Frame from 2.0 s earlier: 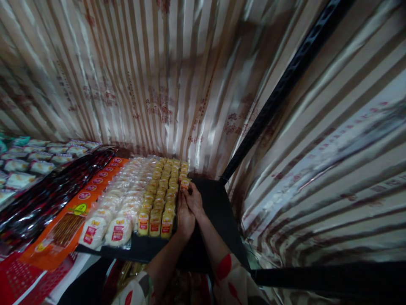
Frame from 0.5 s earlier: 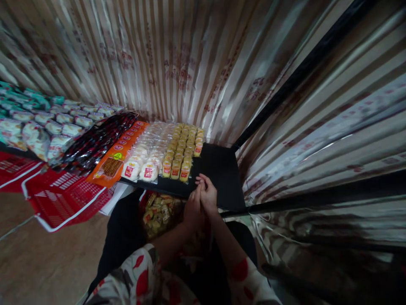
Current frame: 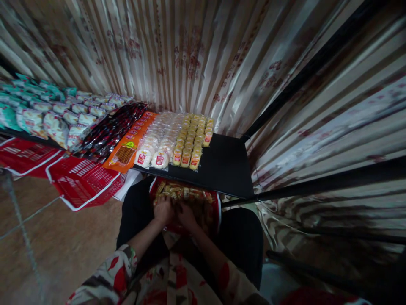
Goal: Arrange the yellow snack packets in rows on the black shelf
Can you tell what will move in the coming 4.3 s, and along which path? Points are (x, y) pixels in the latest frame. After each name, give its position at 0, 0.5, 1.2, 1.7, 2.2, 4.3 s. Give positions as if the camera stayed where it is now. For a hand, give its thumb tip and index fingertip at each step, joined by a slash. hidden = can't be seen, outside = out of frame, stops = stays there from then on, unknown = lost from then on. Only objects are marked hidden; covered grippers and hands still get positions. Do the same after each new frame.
yellow snack packet: hidden hidden (188, 198) (205, 184) (217, 154) (209, 141)
left hand: (170, 204)/(171, 202) (161, 199)/(164, 199) (185, 197)/(189, 192) (203, 186)/(205, 175) (219, 168)/(218, 158) (219, 152)/(217, 147)

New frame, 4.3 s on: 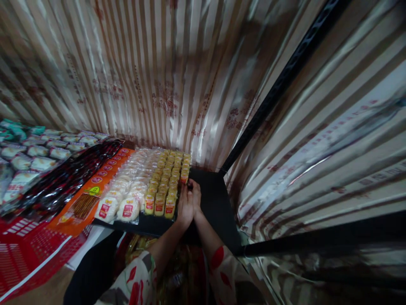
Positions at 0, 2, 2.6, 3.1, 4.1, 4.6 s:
yellow snack packet: hidden (151, 271) (173, 254) (188, 219) (183, 186) (183, 187)
left hand: (195, 193)/(193, 186) (143, 281)/(147, 267) (165, 269)/(165, 256) (181, 233)/(179, 227) (186, 212)/(187, 195) (185, 210)/(185, 193)
right hand: (176, 197)/(172, 188) (156, 279)/(152, 276) (180, 260)/(182, 247) (191, 227)/(192, 219) (187, 189)/(187, 182) (184, 189)/(185, 185)

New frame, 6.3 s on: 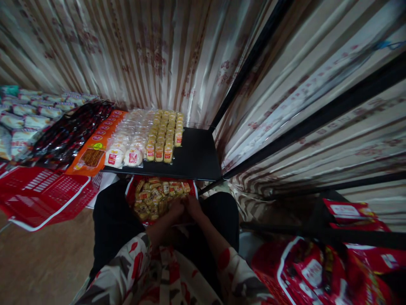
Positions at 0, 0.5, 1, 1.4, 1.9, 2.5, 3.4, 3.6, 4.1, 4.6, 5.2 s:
yellow snack packet: hidden hidden (185, 188) (186, 157) (180, 146) stops
yellow snack packet: hidden hidden hidden hidden hidden hidden hidden hidden hidden (182, 192) (187, 175)

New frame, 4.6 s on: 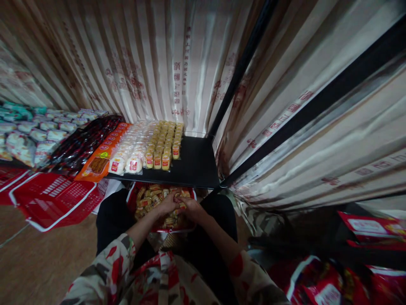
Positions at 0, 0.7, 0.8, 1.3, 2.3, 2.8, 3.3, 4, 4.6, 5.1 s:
yellow snack packet: (178, 199) (182, 181) (182, 171) (179, 154) (176, 154) stops
yellow snack packet: hidden hidden hidden hidden hidden hidden hidden (177, 193) (182, 170) (175, 162)
left hand: (181, 207)/(183, 193) (181, 178)/(184, 173) (179, 170)/(181, 164) (179, 167)/(179, 160) (179, 164)/(179, 160) (170, 192)/(176, 191) (167, 213)/(169, 203) (175, 193)/(175, 192) (176, 178)/(177, 171) (177, 175)/(180, 166)
right hand: (181, 210)/(176, 200) (181, 185)/(181, 185) (183, 177)/(183, 177) (179, 158)/(181, 160) (180, 162)/(178, 155) (178, 185)/(175, 183) (168, 214)/(165, 209) (182, 189)/(185, 181) (183, 166)/(185, 162) (178, 160)/(179, 154)

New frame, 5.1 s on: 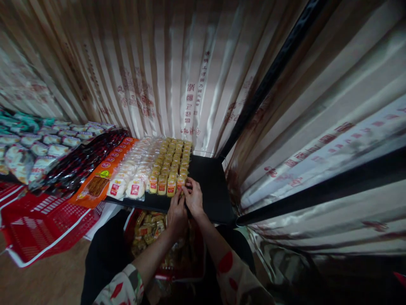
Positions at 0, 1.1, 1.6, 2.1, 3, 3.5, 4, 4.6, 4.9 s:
yellow snack packet: hidden hidden hidden (176, 232) (187, 202) (182, 190) (181, 188) (181, 182) (181, 182)
left hand: (183, 204)/(186, 193) (173, 248)/(177, 242) (175, 251)/(176, 239) (175, 244)/(178, 234) (181, 213)/(181, 201) (179, 206)/(182, 196) (178, 206)/(182, 197) (182, 206)/(191, 194) (183, 205)/(189, 190)
right hand: (184, 187)/(186, 179) (185, 239)/(181, 232) (185, 245)/(180, 234) (182, 238)/(180, 231) (187, 208)/(188, 199) (184, 193)/(186, 185) (182, 192)/(184, 182) (198, 177)/(197, 171) (192, 166)/(187, 162)

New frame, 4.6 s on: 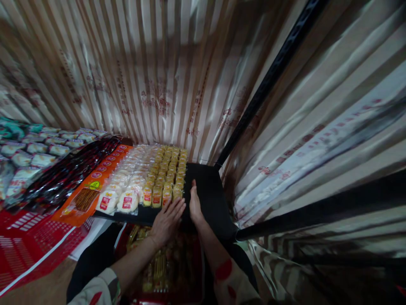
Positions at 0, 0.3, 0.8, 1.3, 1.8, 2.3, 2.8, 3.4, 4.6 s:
left hand: (178, 220)/(187, 206) (179, 219)/(185, 202) (178, 218)/(185, 201) (178, 219)/(184, 199) (181, 219)/(184, 199) (181, 218)/(184, 199) (181, 218)/(183, 199) (179, 217)/(185, 202) (156, 252)/(156, 245)
right hand: (194, 187)/(193, 180) (188, 176)/(183, 171) (194, 164)/(189, 161) (191, 155)/(183, 155) (190, 155)/(178, 156) (189, 156)/(178, 155) (192, 157)/(184, 154) (215, 217)/(202, 207) (161, 248)/(159, 245)

